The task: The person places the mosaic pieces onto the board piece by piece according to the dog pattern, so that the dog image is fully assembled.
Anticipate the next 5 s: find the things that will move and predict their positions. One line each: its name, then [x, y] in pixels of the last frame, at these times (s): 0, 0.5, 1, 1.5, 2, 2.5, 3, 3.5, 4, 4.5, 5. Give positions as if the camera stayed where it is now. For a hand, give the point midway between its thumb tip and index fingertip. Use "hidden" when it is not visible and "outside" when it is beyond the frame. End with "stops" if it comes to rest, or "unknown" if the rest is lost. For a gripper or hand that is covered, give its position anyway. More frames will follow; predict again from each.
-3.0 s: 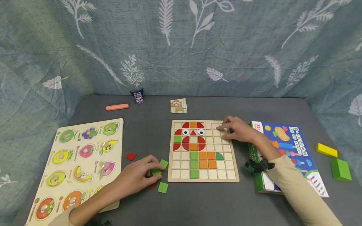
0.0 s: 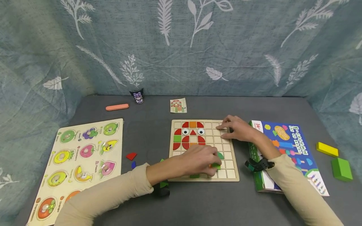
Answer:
green square tile: [162, 161] [162, 161] [162, 161] [162, 161] [162, 161] [162, 161] [163, 165] [180, 166] [220, 175] stops
left hand: [207, 166] [210, 164] [210, 165] [211, 167] [162, 167] [156, 162] [157, 165] [174, 168] [213, 177] stops

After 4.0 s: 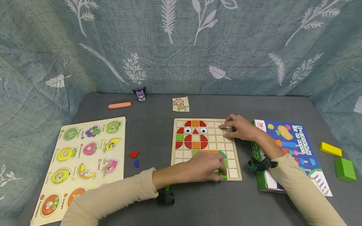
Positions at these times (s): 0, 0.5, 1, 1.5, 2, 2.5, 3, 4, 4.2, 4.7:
red quarter-circle tile: [134, 154] [134, 154] [134, 154] [134, 154] [134, 154] [133, 154] [134, 155] [174, 138] [205, 132] [212, 132]
left hand: [215, 176] [218, 176] [218, 175] [202, 173] [137, 154] [130, 154] [129, 155] [169, 139] [196, 135] [204, 134]

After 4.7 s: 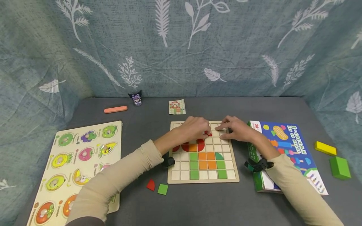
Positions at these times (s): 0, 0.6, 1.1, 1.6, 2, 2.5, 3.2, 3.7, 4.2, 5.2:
green square tile: [163, 189] [163, 189] [163, 189] [163, 189] [163, 190] [162, 190] [202, 145] [209, 140] stops
left hand: [201, 136] [193, 142] [145, 173] [155, 189] [161, 191] [159, 193] [194, 152] [202, 144] [202, 144] [146, 183]

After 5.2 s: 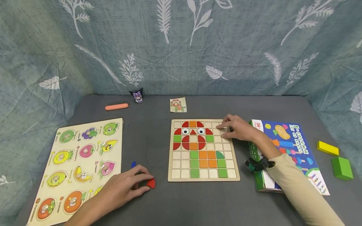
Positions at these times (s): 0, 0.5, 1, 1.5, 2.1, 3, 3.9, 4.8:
red quarter-circle tile: [151, 183] [152, 184] [153, 184] [194, 155] [212, 147] stops
left hand: [147, 181] [148, 182] [149, 181] [187, 156] [206, 147] stops

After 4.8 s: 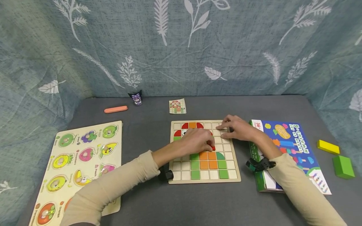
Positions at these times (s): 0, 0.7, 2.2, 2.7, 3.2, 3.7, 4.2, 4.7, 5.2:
small blue semicircle tile: [134, 167] [134, 167] [134, 168] [147, 166] [199, 154] [226, 156] stops
left hand: [206, 150] [143, 151] [134, 169] [146, 166] [194, 156] [219, 157] [222, 157] [219, 158] [216, 155]

